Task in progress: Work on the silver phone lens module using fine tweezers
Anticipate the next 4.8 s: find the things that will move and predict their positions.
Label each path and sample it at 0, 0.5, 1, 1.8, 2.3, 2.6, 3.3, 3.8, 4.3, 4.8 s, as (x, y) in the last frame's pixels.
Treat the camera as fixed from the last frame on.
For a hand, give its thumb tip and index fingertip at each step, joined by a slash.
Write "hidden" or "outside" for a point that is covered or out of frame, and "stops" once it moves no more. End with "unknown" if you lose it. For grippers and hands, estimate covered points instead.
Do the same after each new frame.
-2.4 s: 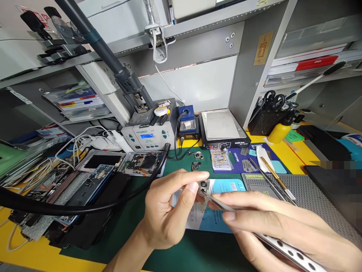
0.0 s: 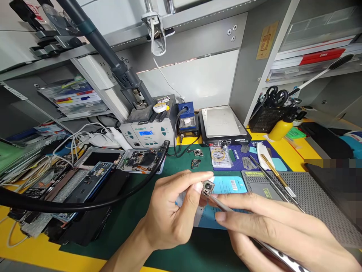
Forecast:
silver phone lens module: (208, 188) (207, 186) (206, 184) (202, 177) (205, 180) (206, 182) (208, 183) (205, 179) (205, 180) (209, 184)
perforated metal tweezers: (260, 242) (255, 241) (251, 238) (259, 235) (266, 233) (269, 234) (271, 234) (268, 234) (273, 228) (279, 231)
left hand: (200, 189)/(215, 178) (200, 187)/(213, 177) (200, 184)/(213, 175) (197, 180)/(208, 169) (198, 184)/(209, 171) (199, 189)/(210, 171) (200, 188)/(210, 174) (200, 182)/(209, 172) (199, 182)/(210, 171) (201, 190)/(212, 175)
right hand: (235, 221)/(219, 224) (234, 222)/(217, 224) (233, 223)/(215, 223) (233, 216)/(217, 215) (239, 208)/(222, 216) (243, 207)/(221, 218) (236, 207)/(219, 213) (237, 210)/(217, 214) (237, 203)/(220, 214) (238, 204)/(222, 213)

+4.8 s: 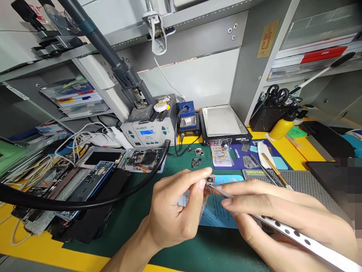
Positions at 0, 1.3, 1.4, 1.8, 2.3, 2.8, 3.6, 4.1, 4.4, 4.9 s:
silver phone lens module: (210, 182) (207, 178) (208, 177) (209, 178) (210, 178) (209, 178) (209, 173) stops
perforated metal tweezers: (279, 227) (280, 218) (281, 217) (285, 215) (284, 215) (281, 215) (280, 218) (283, 214) (275, 220) (267, 222)
left hand: (202, 188)/(213, 173) (199, 185)/(209, 168) (200, 186)/(209, 167) (198, 186)/(208, 168) (197, 184)/(206, 172) (197, 182)/(206, 168) (202, 176)/(204, 173) (203, 178)/(202, 175) (204, 183)/(207, 175) (208, 179)/(208, 179)
right hand: (238, 201)/(223, 210) (239, 201)/(231, 201) (240, 202)/(232, 200) (239, 197)/(231, 196) (240, 196)/(229, 196) (235, 197)/(224, 195) (237, 196)/(226, 195) (236, 196)/(230, 194) (241, 200)/(229, 194) (238, 202)/(222, 194)

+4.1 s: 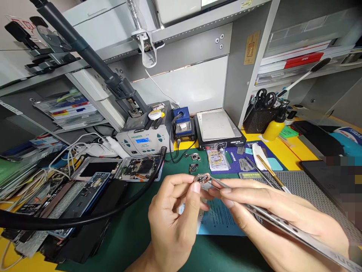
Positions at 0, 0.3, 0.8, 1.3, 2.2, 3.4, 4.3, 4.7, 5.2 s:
perforated metal tweezers: (274, 221) (267, 227) (261, 229) (251, 232) (276, 232) (278, 220) (273, 220) (272, 221) (269, 221)
left hand: (198, 186)/(197, 183) (200, 191)/(201, 183) (203, 187)/(202, 187) (203, 185)/(202, 189) (203, 194)/(207, 176) (202, 193)/(202, 177) (197, 191)/(200, 176) (198, 193)/(204, 176) (198, 190)/(201, 175)
right hand: (230, 203)/(222, 203) (236, 207)/(221, 203) (233, 209)/(216, 203) (231, 216)/(214, 204) (235, 204)/(221, 196) (237, 196)/(221, 198) (233, 203)/(221, 203) stops

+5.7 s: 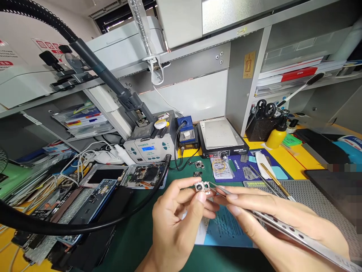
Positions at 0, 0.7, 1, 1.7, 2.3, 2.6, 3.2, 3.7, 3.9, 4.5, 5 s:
silver phone lens module: (202, 187) (208, 191) (208, 192) (208, 192) (208, 192) (208, 193) (209, 192) (208, 190) (209, 190) (211, 192) (211, 192)
perforated metal tweezers: (277, 225) (280, 217) (281, 217) (282, 212) (276, 227) (281, 215) (266, 188) (264, 184) (264, 183) (274, 191) (275, 192)
left hand: (203, 194)/(203, 183) (214, 200)/(210, 190) (216, 203)/(212, 191) (213, 203)/(210, 190) (214, 202)/(211, 190) (214, 201)/(210, 190) (213, 202)/(211, 189) (210, 196)/(211, 188) (209, 195)/(210, 188) stops
right hand: (237, 207)/(225, 204) (243, 197)/(228, 198) (236, 198)/(227, 195) (230, 198)/(225, 194) (232, 206)/(220, 202) (229, 200)/(220, 195) (228, 189)/(224, 183) (233, 186)/(225, 180) (234, 185)/(227, 178) (233, 189)/(229, 185) (235, 191)/(231, 188)

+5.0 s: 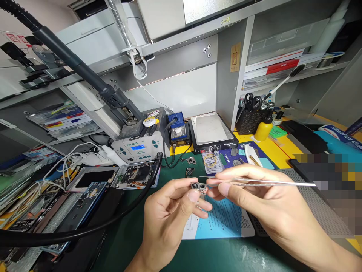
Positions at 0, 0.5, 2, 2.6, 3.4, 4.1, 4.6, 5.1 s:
perforated metal tweezers: (257, 183) (255, 179) (265, 191) (269, 195) (267, 193) (255, 180) (260, 184) (268, 195)
left hand: (197, 189)/(201, 183) (197, 189)/(201, 181) (193, 181)/(203, 182) (194, 183)/(201, 181) (196, 184)/(200, 180) (192, 182)/(203, 182) (193, 181)/(202, 180) (201, 191)/(201, 181)
right hand: (221, 185)/(217, 182) (220, 183)/(216, 180) (218, 189)/(215, 192) (218, 187)/(213, 190) (217, 188)/(213, 187) (217, 185)/(213, 181) (215, 186)/(213, 176) (219, 188)/(213, 188)

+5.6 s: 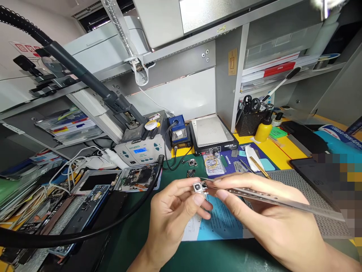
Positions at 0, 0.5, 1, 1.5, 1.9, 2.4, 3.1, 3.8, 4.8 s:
perforated metal tweezers: (269, 199) (268, 195) (265, 182) (268, 192) (268, 192) (267, 190) (269, 203) (269, 218) (264, 203)
left hand: (202, 193)/(202, 182) (200, 191)/(201, 182) (201, 196)/(204, 182) (197, 197)/(204, 184) (197, 196)/(205, 186) (198, 196)/(206, 186) (197, 197)/(200, 182) (198, 197)/(198, 183) (194, 196)/(198, 186)
right hand: (221, 190)/(215, 191) (219, 186)/(212, 188) (220, 182)/(217, 178) (220, 189)/(214, 185) (221, 190)/(214, 186) (220, 190)/(213, 186) (221, 197)/(213, 190) (221, 196)/(209, 189) (218, 196)/(211, 191)

